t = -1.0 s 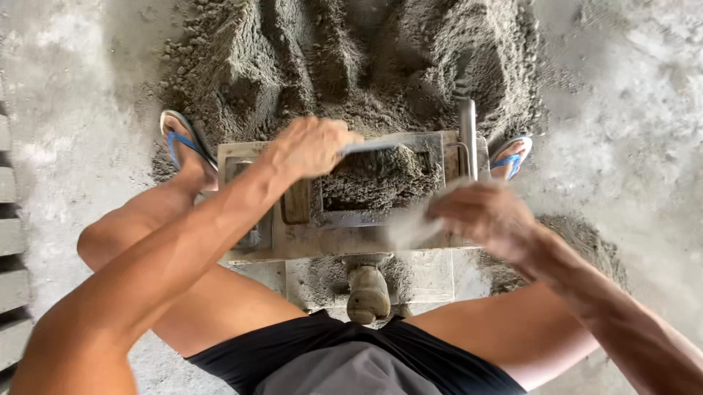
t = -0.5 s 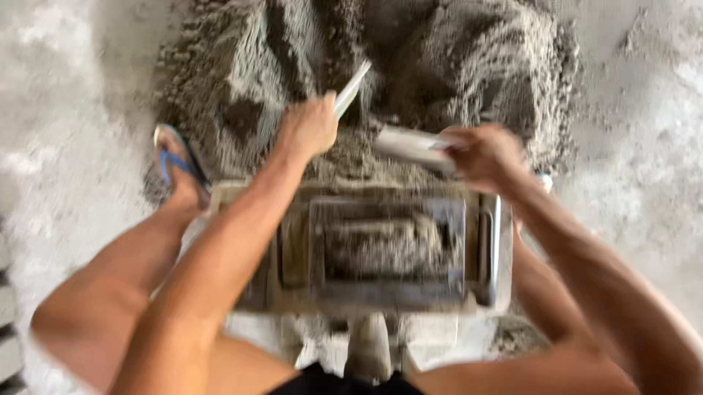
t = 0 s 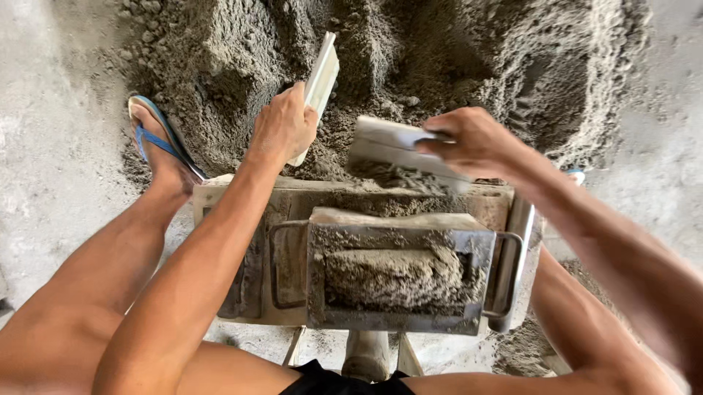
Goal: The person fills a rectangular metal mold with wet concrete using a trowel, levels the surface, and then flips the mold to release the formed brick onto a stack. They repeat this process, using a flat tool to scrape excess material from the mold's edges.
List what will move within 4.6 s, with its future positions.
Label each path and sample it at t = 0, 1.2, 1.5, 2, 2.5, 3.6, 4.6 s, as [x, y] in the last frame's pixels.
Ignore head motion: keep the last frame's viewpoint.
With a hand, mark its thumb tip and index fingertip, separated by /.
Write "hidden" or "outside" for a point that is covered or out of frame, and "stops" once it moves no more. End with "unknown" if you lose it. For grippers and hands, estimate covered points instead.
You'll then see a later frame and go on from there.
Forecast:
flat metal scraper plate: [317, 93] [339, 241] [346, 242] [412, 311] [354, 253] [301, 129] [380, 119]
flat metal scraper plate: [406, 156] [404, 313] [495, 276] [394, 342] [452, 292] [522, 142] [447, 119]
left hand: [308, 119]/[307, 106] [333, 311]/[323, 274] [343, 320]/[331, 285] [364, 328]/[405, 299] [350, 329]/[335, 286] [301, 155]/[291, 126] [267, 234]/[268, 232]
right hand: [425, 156]/[436, 167] [461, 360]/[432, 342] [501, 350]/[484, 325] [458, 344]/[436, 333] [470, 354]/[465, 317] [512, 168]/[520, 179] [520, 272]/[516, 282]

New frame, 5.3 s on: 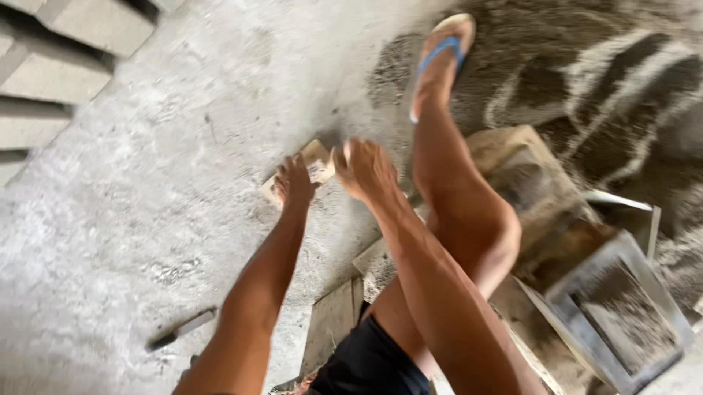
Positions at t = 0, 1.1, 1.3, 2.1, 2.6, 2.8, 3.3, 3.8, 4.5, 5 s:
wooden press lid with block handle: [301, 174] outside [689, 368] [658, 360] [633, 333] [628, 341] [637, 336] [628, 331] [659, 351] [620, 338]
metal tamping bar: hidden [615, 351] [612, 352] outside outside outside outside outside outside outside
left hand: [321, 186]/[300, 157] outside outside [641, 386]/[698, 314] [564, 333]/[633, 295] [574, 337]/[639, 300] [570, 335]/[633, 291] [564, 331]/[628, 291] [622, 378]/[673, 337] [610, 359]/[641, 342]
right hand: [347, 154]/[352, 160] [614, 350]/[621, 353] [619, 347]/[624, 355] outside outside outside outside outside outside outside/[666, 385]

